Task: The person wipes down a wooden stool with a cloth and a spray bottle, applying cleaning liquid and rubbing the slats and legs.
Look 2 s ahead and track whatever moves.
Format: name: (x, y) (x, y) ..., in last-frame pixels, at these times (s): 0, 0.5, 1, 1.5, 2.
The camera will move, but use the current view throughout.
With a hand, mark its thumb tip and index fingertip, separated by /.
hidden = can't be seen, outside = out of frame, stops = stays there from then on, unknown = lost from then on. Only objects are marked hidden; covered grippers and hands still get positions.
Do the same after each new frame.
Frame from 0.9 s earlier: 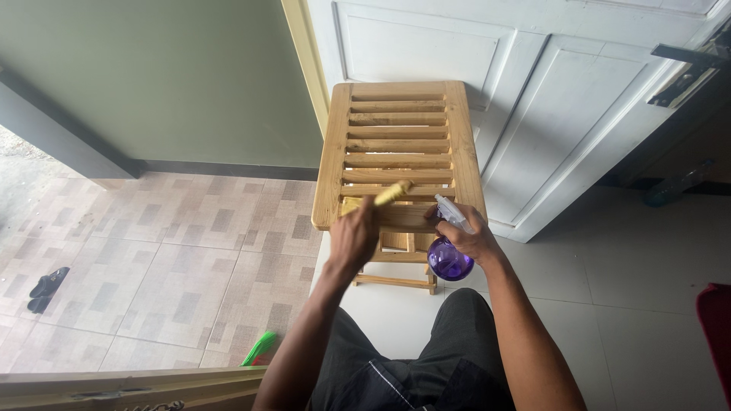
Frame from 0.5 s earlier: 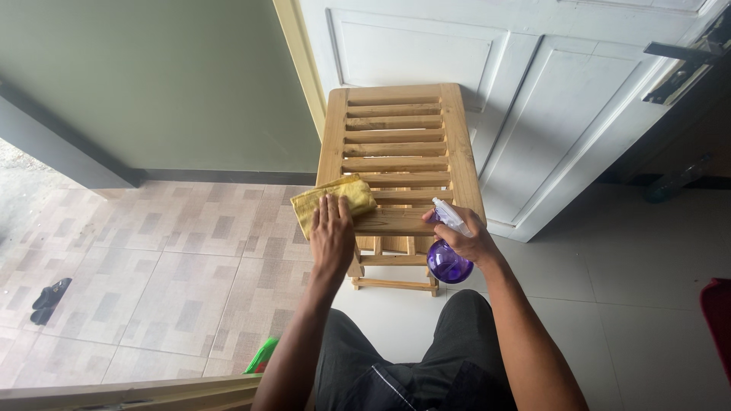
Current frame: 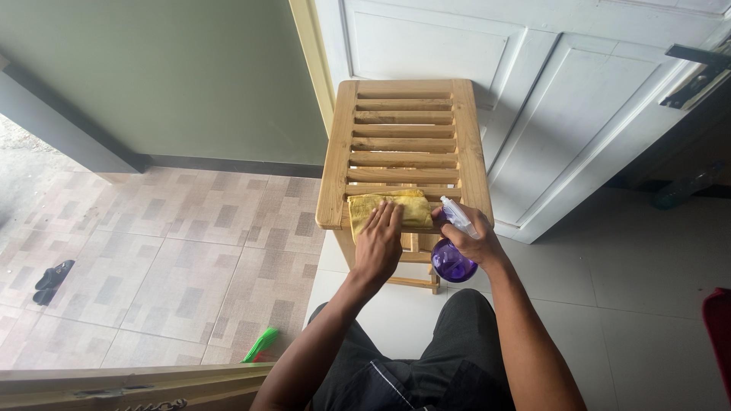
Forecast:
yellow cloth: (389, 210) (403, 183) (362, 189) (399, 194) (388, 185)
left hand: (388, 227)/(395, 204) (397, 199)/(413, 179) (359, 198)/(367, 194) (397, 205)/(408, 188) (376, 191)/(395, 178)

